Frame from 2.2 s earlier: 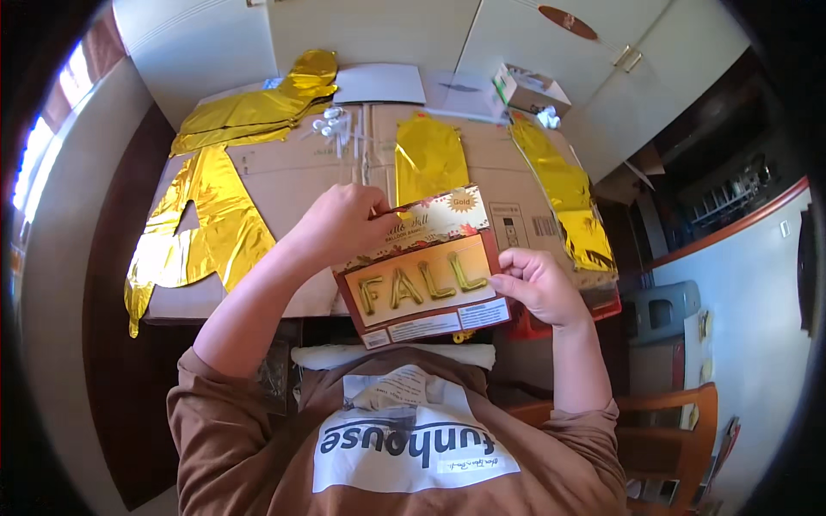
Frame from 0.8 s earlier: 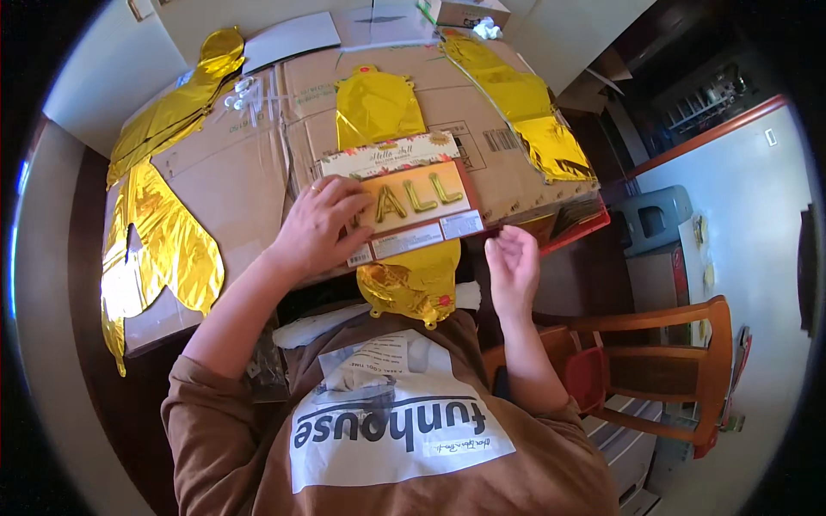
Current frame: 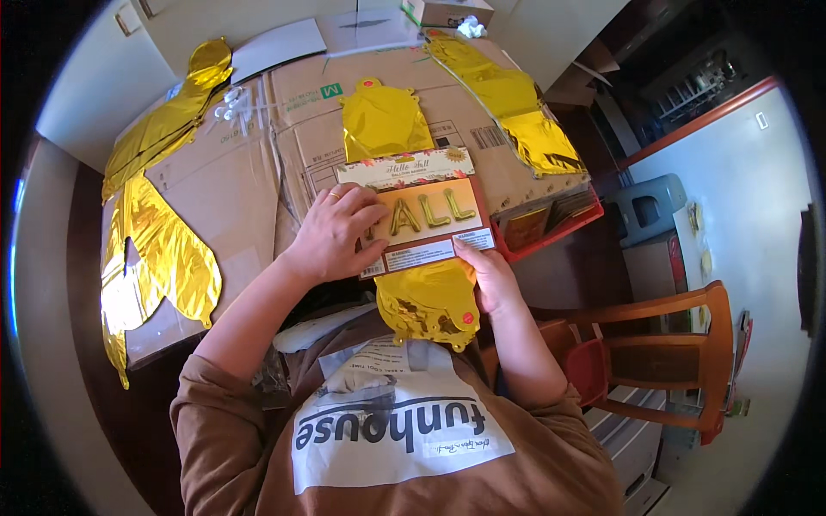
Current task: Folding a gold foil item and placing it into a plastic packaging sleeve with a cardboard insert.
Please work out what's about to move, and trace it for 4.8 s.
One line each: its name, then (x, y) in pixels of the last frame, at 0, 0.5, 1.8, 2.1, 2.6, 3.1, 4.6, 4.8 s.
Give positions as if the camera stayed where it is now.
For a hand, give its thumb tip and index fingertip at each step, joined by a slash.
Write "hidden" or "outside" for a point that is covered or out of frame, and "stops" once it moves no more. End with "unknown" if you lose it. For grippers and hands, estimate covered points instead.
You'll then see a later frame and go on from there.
cardboard insert printed FALL with white back: (414, 213) (447, 62) (392, 194) (395, 200) (395, 200) (395, 200) (399, 139) (393, 149)
gold foil letter balloon: (408, 209) (419, 28) (392, 205) (392, 202) (388, 186) (391, 186) (402, 159) (370, 46)
left hand: (377, 242)/(384, 208) (330, 165)/(323, 132) (360, 249)/(356, 227) (368, 265)/(361, 238) (372, 274)/(364, 248) (362, 269)/(365, 250) (337, 157)/(337, 153) (315, 141)/(326, 129)
right hand: (459, 242)/(447, 231) (496, 84)/(502, 81) (440, 244)/(437, 212) (447, 244)/(443, 216) (453, 245)/(444, 223) (453, 243)/(445, 227) (478, 142)/(470, 128) (461, 121)/(451, 103)

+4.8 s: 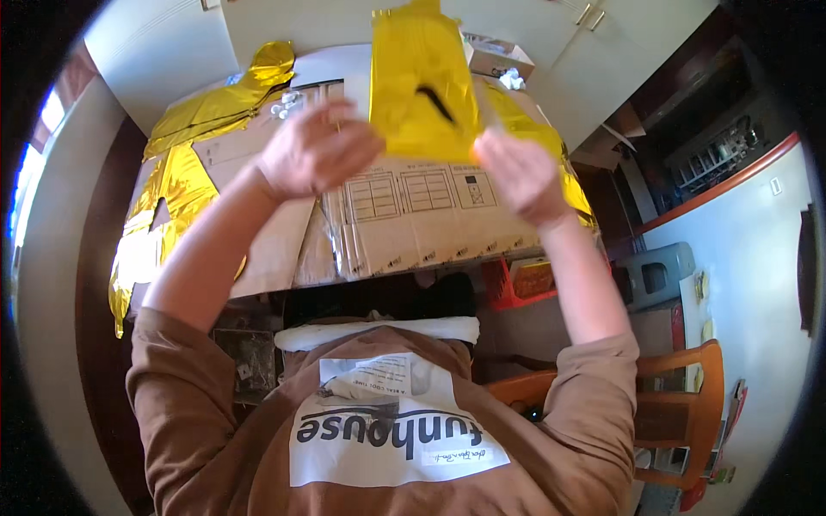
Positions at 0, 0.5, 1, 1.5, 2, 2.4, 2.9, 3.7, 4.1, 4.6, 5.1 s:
cardboard insert printed FALL with white back: (426, 177) (414, 191) (414, 193) (414, 193) (414, 193) (414, 193) (414, 193) (414, 193) (416, 195) (477, 144) (524, 292)
gold foil letter balloon: (423, 83) (412, 174) stops
left hand: (364, 153)/(375, 144) (368, 241)/(376, 228) (376, 230)/(380, 218) (376, 151)/(378, 144) (432, 155)/(436, 149) (424, 177)/(430, 150) (423, 208)/(418, 171) (422, 209)/(402, 168) stops
right hand: (489, 161)/(482, 143) (449, 254)/(454, 214) (388, 290)/(384, 239) (392, 291)/(383, 242) (390, 290)/(383, 243) (393, 290)/(385, 243) (435, 229)/(443, 201) (446, 207)/(460, 181) (462, 195)/(471, 198) (511, 152)/(514, 158) (579, 267)/(580, 268)

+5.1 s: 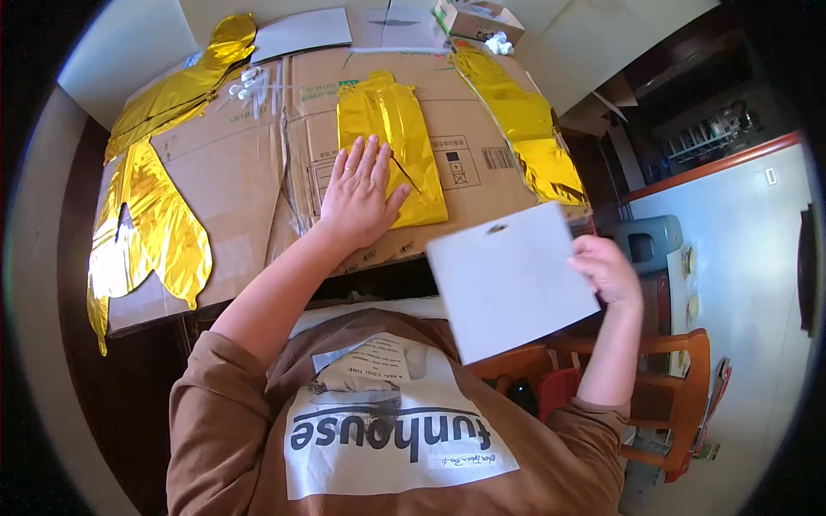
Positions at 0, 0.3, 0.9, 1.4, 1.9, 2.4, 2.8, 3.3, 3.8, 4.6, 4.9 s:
cardboard insert printed FALL with white back: (511, 281) (412, 218) (398, 206) (390, 206) stops
gold foil letter balloon: (390, 152) (392, 154) (400, 164) (401, 166) (403, 165) (404, 161) (404, 161) (404, 161) (404, 161) (388, 160) (388, 164)
left hand: (403, 188)/(381, 143) (401, 188)/(380, 144) (394, 206)/(392, 165) (361, 218)/(364, 177) (365, 216)/(371, 182) (421, 180)/(439, 162) (425, 201)/(407, 152) (442, 229)/(406, 161) (435, 224)/(392, 158) (383, 202)/(353, 156) (330, 234)/(337, 249)
right hand: (571, 254)/(572, 255) (471, 209)/(473, 212) (435, 247)/(440, 228) (418, 257)/(426, 225) (391, 280)/(382, 235) (391, 280)/(378, 235) (406, 280)/(403, 238) (439, 154)/(448, 167) (449, 189)/(466, 204) (435, 226)/(439, 236) (444, 223)/(447, 233)

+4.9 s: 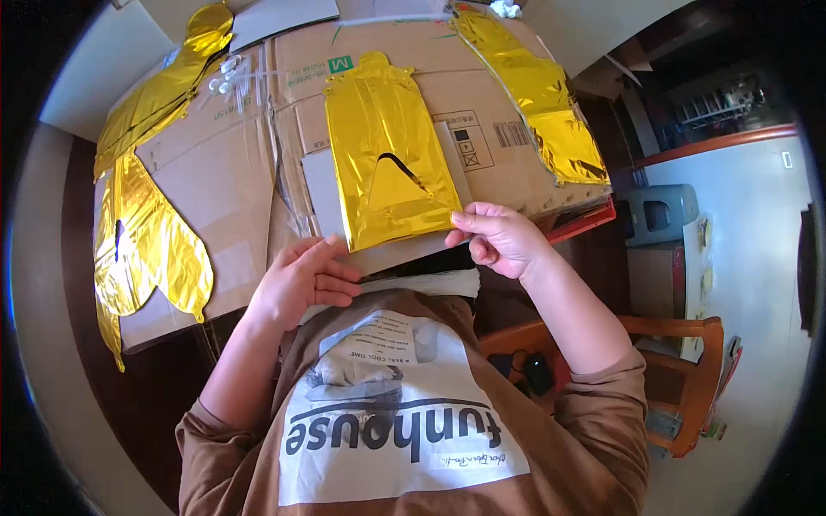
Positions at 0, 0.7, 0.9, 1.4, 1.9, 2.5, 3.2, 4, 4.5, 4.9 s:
left hand: (331, 235)/(341, 247) (350, 211)/(349, 218) (351, 209)/(348, 217) (342, 202)/(346, 205) (341, 220)/(347, 211) (350, 239)/(351, 226) (361, 236)/(357, 224) (364, 247)/(360, 230) (358, 247)/(357, 229) (356, 250)/(353, 234)

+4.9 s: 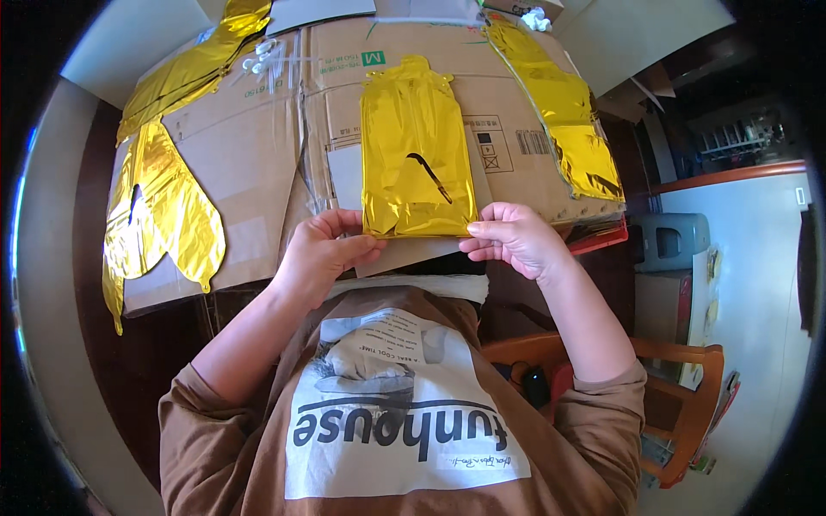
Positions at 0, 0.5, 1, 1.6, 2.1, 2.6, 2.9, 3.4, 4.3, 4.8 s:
left hand: (372, 237)/(371, 222) (375, 242)/(371, 234) (376, 236)/(377, 240) (376, 235)/(376, 238) (381, 238)/(382, 242) (373, 239)/(367, 233) (385, 264)/(406, 244) (383, 265)/(404, 245) (360, 218)/(370, 200) (408, 198)/(420, 143)
right hand: (470, 221)/(470, 224) (475, 216)/(474, 216) (477, 213)/(476, 212) (476, 216)/(477, 217) (475, 216)/(477, 219) (481, 215)/(484, 215) (481, 210)/(486, 211) (478, 222)/(485, 207) (433, 271)/(400, 239) (437, 271)/(400, 239)

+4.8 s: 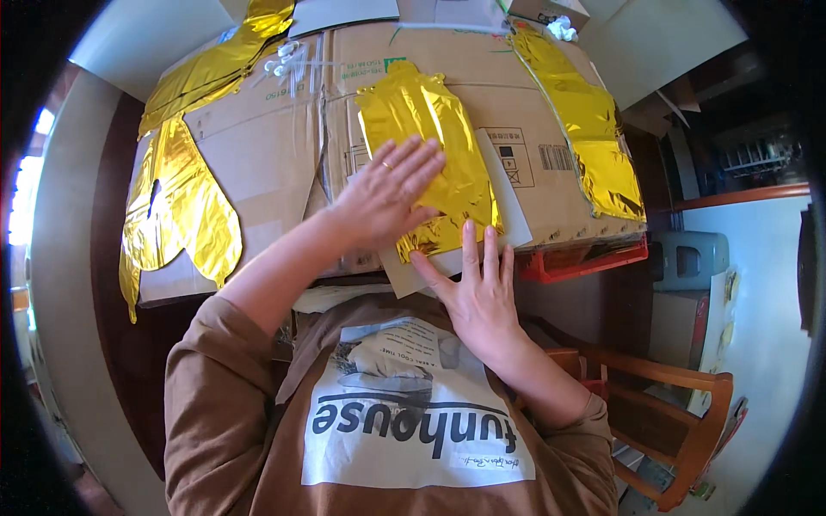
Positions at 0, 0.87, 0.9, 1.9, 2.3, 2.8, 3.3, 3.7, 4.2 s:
cardboard insert printed FALL with white back: (441, 210) (441, 210) (441, 210) (438, 209) (438, 215) (442, 241) (433, 288) (420, 326) (422, 341)
gold foil letter balloon: (427, 160) (427, 160) (427, 160) (417, 163) (420, 169) (438, 189) (437, 236) (424, 275) (429, 297)
left hand: (427, 209)/(441, 154) (448, 142)/(472, 125) (447, 135)/(471, 116) (407, 251)/(408, 217) (399, 243)/(389, 185) (402, 247)/(401, 186) (347, 287)/(340, 274) (379, 289)/(389, 279) (375, 293)/(380, 289)
right hand: (452, 284)/(416, 251) (444, 289)/(410, 249) (444, 290)/(410, 249) (465, 202)/(461, 160) (468, 210)/(465, 162) (492, 246)/(519, 203) (487, 304)/(489, 287) (481, 325)/(476, 296) (484, 308)/(502, 264)

